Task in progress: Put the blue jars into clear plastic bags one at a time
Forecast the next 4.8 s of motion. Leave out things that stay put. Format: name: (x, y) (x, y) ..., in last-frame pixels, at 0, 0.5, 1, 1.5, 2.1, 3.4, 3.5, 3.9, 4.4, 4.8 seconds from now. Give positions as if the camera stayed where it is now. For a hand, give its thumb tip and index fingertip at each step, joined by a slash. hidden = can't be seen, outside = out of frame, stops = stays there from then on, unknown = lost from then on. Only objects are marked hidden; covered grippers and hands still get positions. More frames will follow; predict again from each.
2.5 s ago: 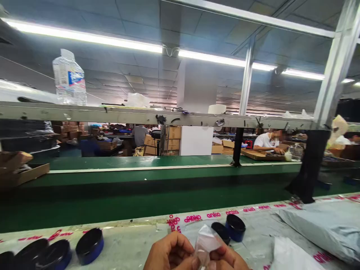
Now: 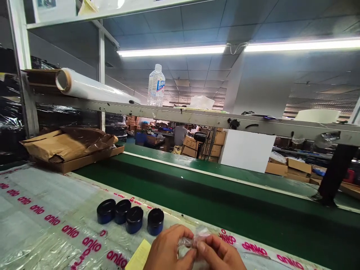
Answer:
blue jar with black lid: (155, 221) (155, 221) (155, 221) (155, 221) (155, 221) (155, 221) (155, 221) (155, 221) (159, 220) (161, 215)
small clear plastic bag: (195, 246) (182, 253) (165, 238) (163, 212) (157, 206) (162, 221) (161, 221) (161, 217) (162, 218) (163, 210)
left hand: (191, 253)/(195, 246) (179, 246)/(173, 252) (158, 224)/(155, 239) (157, 213)/(157, 217) (143, 207)/(148, 209) (147, 232)/(145, 233) (149, 232)/(146, 233) (151, 235)/(149, 232) (143, 233)/(150, 234) (151, 215)/(153, 219)

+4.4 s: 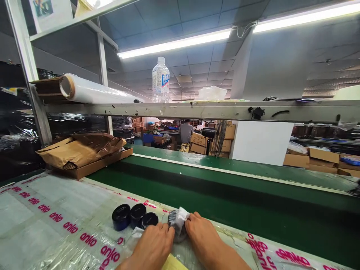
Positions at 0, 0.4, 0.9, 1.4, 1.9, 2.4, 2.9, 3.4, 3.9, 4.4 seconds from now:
blue jar with black lid: (177, 225) (179, 223) (190, 233) (204, 254) (220, 256) (216, 260) (212, 244) (216, 233) (215, 241) (213, 241)
small clear plastic bag: (179, 222) (179, 213) (188, 229) (198, 244) (198, 240) (199, 245) (203, 230) (203, 226) (203, 229) (201, 226)
left hand: (161, 238)/(168, 239) (168, 220)/(170, 223) (168, 213)/(169, 226) (192, 244)/(186, 246) (200, 227)/(195, 241) (190, 242)/(184, 249) (199, 223)/(200, 244) (205, 241)/(194, 240) (193, 219)/(190, 233) (188, 220)/(186, 228)
right hand: (188, 231)/(187, 232) (193, 225)/(192, 228) (201, 213)/(194, 213) (222, 233)/(211, 236) (207, 247)/(202, 239) (201, 247)/(207, 251) (214, 223)/(214, 232) (211, 229)/(211, 228) unknown

